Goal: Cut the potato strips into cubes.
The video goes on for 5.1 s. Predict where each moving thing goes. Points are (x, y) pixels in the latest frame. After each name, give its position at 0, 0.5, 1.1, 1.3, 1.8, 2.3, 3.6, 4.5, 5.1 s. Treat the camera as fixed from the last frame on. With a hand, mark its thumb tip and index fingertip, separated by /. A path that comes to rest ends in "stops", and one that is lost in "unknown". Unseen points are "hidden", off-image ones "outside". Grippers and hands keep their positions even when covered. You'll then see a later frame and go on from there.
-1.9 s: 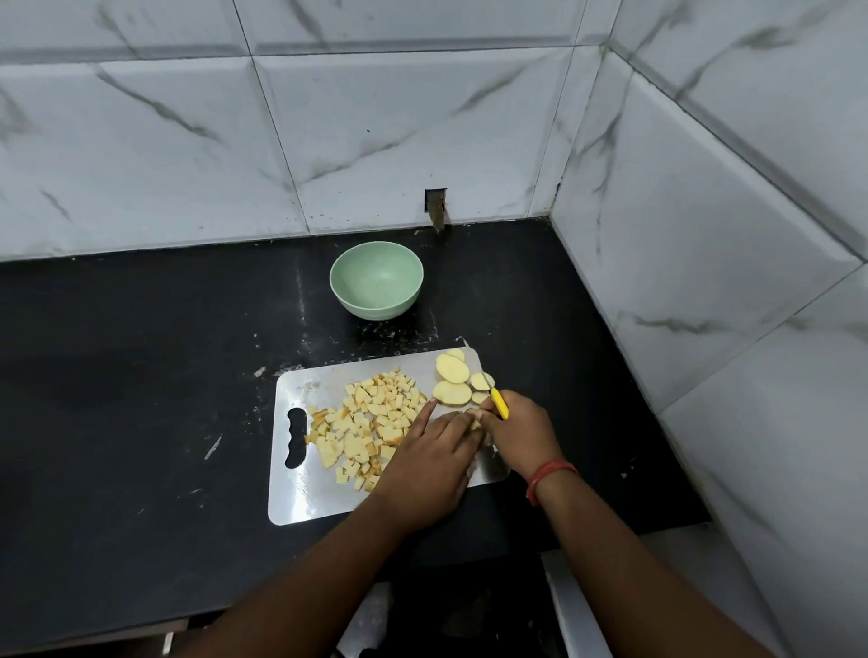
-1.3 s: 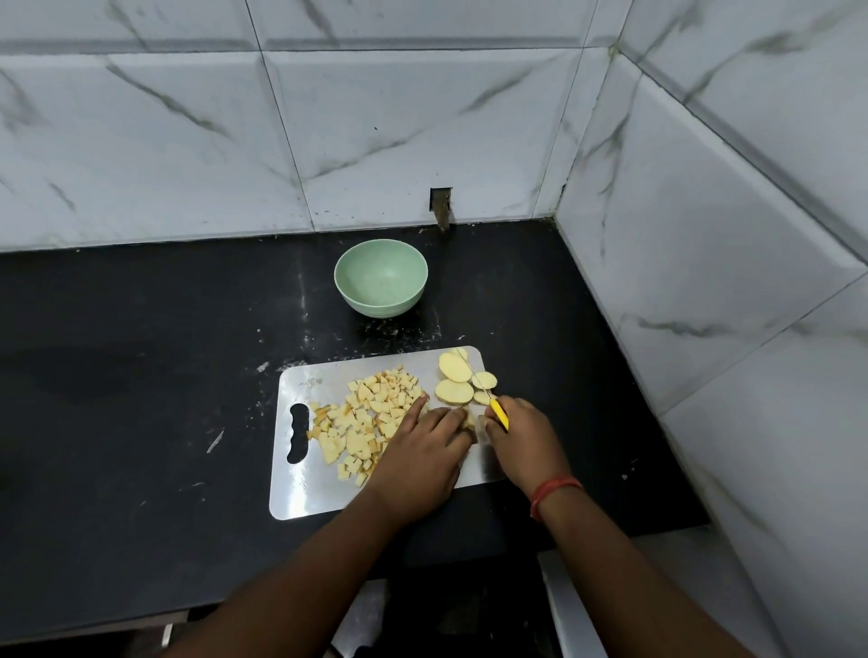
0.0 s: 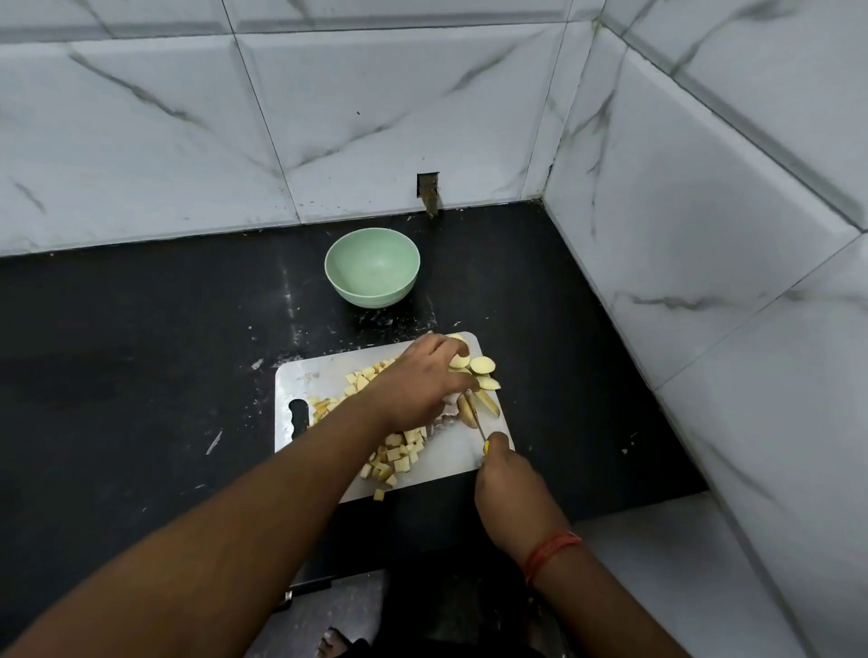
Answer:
yellow-handled knife: (481, 434) (485, 434) (490, 435) (486, 434) (484, 432) (495, 452) (486, 442) stops
left hand: (441, 397)/(473, 380) (461, 389)/(484, 389) (465, 396)/(482, 399) (467, 396)/(480, 402) (467, 404)/(483, 411) (467, 404)/(485, 413) (453, 427)/(457, 415) (462, 428)/(460, 412) (446, 429)/(457, 417)
right hand: (494, 462)/(487, 444) (502, 467)/(490, 452) (510, 474)/(500, 453) (505, 469)/(498, 451) (489, 462)/(490, 459) (513, 490)/(511, 477) (483, 465)/(487, 477) (480, 468)/(485, 476) (488, 477)/(490, 474)

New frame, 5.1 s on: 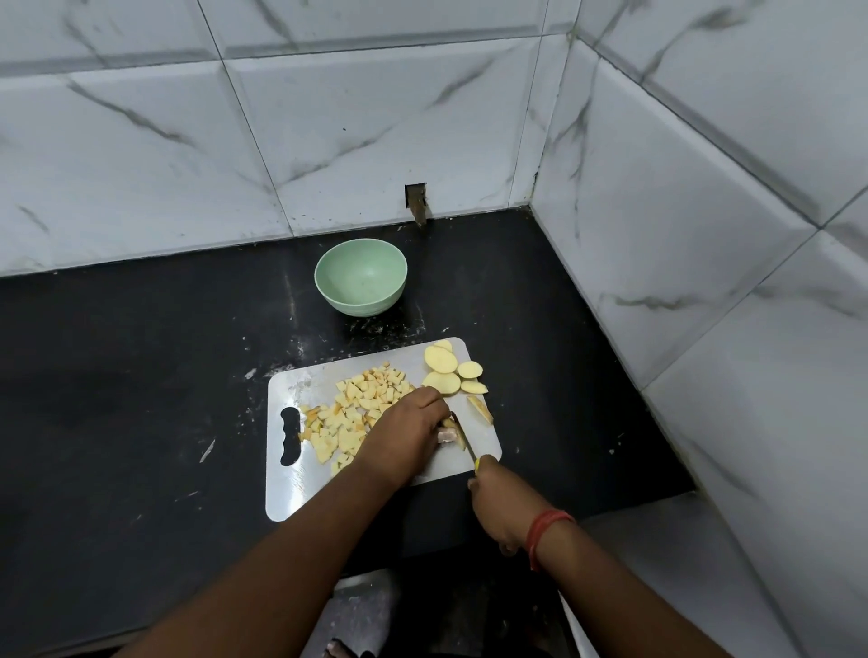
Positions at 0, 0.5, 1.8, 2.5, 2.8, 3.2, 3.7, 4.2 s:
yellow-handled knife: (469, 449) (473, 452) (493, 467) (483, 451) (480, 450) (481, 449) (497, 467) (509, 465)
potato strip: (452, 426) (461, 445) (462, 431) (461, 427) (458, 428) (456, 424) (460, 425) (469, 425)
left hand: (434, 433)/(445, 421) (452, 452)/(458, 435) (455, 459)/(445, 446) (461, 472)/(457, 441) (460, 471)/(458, 442) (461, 473)/(456, 438) (463, 473)/(455, 437) (449, 441)/(461, 416)
right hand: (476, 480)/(477, 477) (480, 484)/(482, 476) (504, 500)/(504, 493) (488, 477)/(493, 478) (489, 476)/(495, 479) (496, 479)/(497, 476) (512, 500)/(516, 499) (515, 494)/(525, 502)

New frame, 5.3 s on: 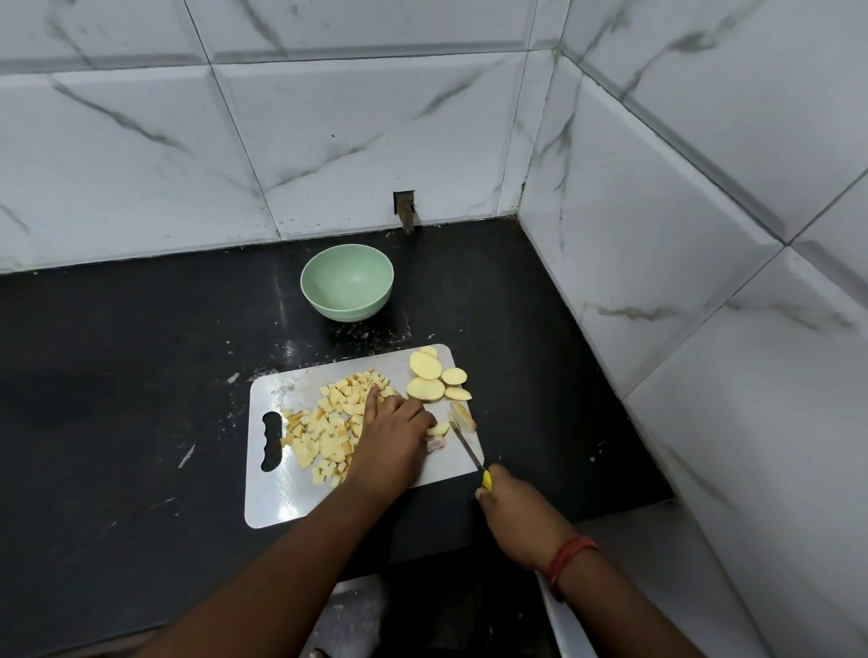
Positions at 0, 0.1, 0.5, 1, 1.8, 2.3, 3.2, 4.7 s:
yellow-handled knife: (476, 460) (471, 457) (468, 449) (463, 458) (459, 457) (460, 457) (465, 467) (456, 431)
potato strip: (438, 429) (437, 428) (437, 425) (436, 426) (434, 423) (433, 424) (432, 425) (413, 410)
left hand: (424, 446)/(425, 432) (428, 447)/(425, 435) (434, 434)/(424, 428) (431, 435)/(425, 429) (429, 439)/(422, 432) (425, 438)/(419, 423) (421, 438)/(419, 428) (404, 425)/(400, 409)
right hand: (477, 484)/(482, 489) (473, 480)/(479, 481) (472, 472)/(478, 472) (472, 493)/(476, 479) (467, 488)/(469, 478) (462, 481)/(469, 485) (472, 493)/(476, 498) (463, 458)/(466, 451)

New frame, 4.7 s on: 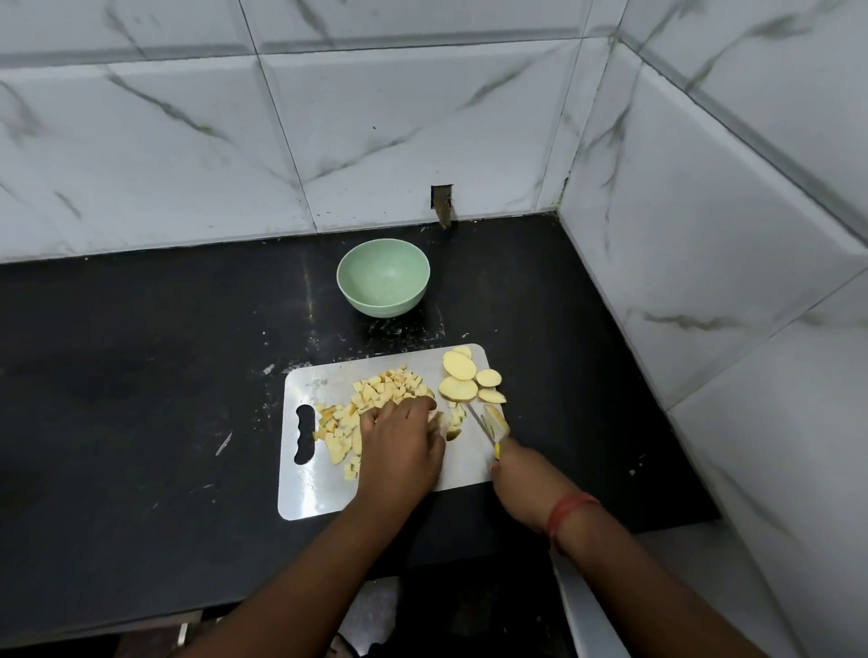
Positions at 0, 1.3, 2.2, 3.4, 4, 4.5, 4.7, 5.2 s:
yellow-handled knife: (490, 436) (491, 438) (482, 416) (491, 433) (500, 436) (492, 450) stops
potato strip: (452, 434) hidden (471, 432) (478, 432) (475, 429) stops
left hand: (437, 426)/(434, 410) (453, 408)/(457, 400) (464, 466)/(469, 450) (460, 469)/(474, 438) stops
right hand: (497, 464)/(499, 456) (490, 460)/(496, 464) (480, 443)/(489, 433) (494, 454)/(497, 444) (502, 458)/(504, 455) (495, 470)/(499, 465) stops

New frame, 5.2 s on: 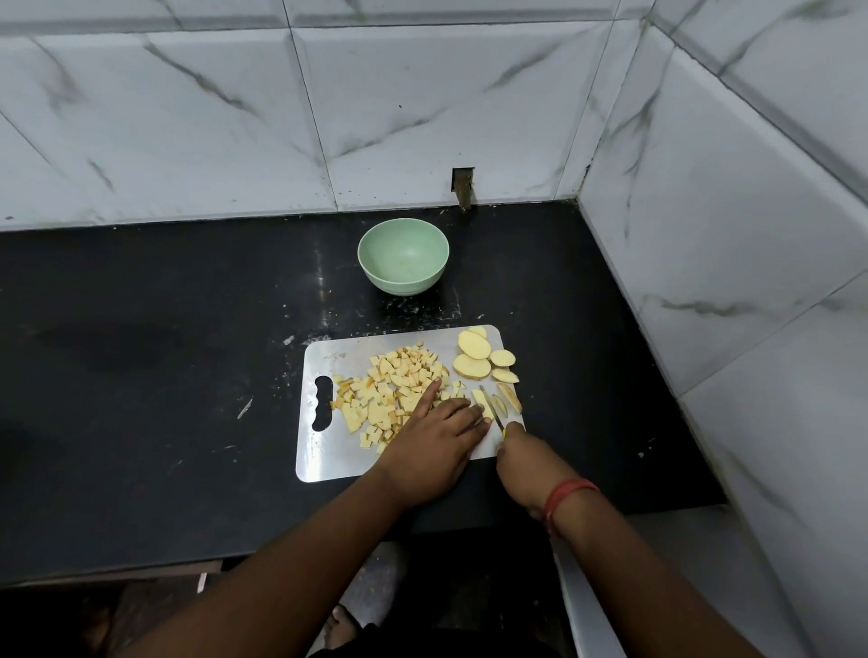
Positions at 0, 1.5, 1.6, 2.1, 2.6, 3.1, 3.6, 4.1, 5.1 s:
yellow-handled knife: (499, 423) (523, 442) (518, 443) (509, 440) (508, 441) (512, 449) (501, 448) (493, 441) (549, 416)
left hand: (469, 444)/(483, 420) (468, 431)/(469, 415) (466, 427)/(467, 418) (470, 422)/(462, 416) (465, 424)/(461, 418) (465, 421)/(463, 403) (467, 420)/(461, 410) (465, 418)/(459, 407) (479, 417)/(470, 411)
right hand: (507, 449)/(509, 438) (526, 466)/(530, 449) (525, 472)/(526, 454) (518, 472)/(519, 456) (516, 472)/(516, 459) (515, 477)/(517, 472) (515, 487)/(513, 470) (502, 474)/(503, 469) (539, 437)/(549, 455)

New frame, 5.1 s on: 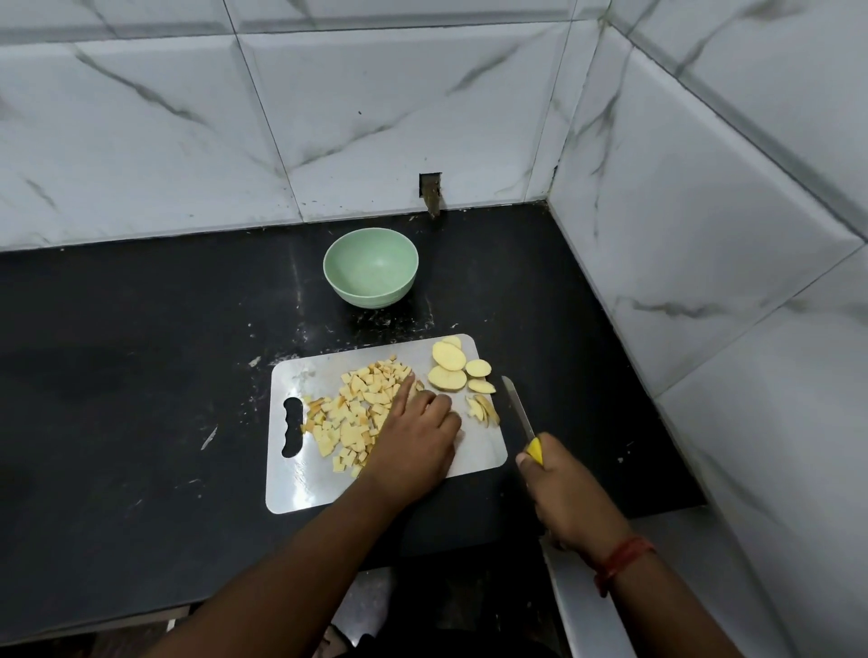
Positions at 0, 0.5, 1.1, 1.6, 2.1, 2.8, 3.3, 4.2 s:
yellow-handled knife: (526, 429) (524, 418) (513, 419) (503, 432) (490, 433) (488, 432) (480, 433) (541, 409)
left hand: (457, 432)/(447, 425) (473, 439)/(468, 413) (457, 437)/(456, 412) (455, 435)/(451, 405) (455, 442)/(458, 407) (455, 442)/(454, 406) (452, 438)/(452, 407) (458, 431)/(446, 412)
right hand: (517, 451)/(527, 469) (514, 442)/(522, 457) (504, 441)/(514, 457) (497, 450)/(504, 460) (500, 462)/(499, 452) (493, 455)/(496, 454) (491, 467)/(491, 451) (533, 431)/(542, 446)

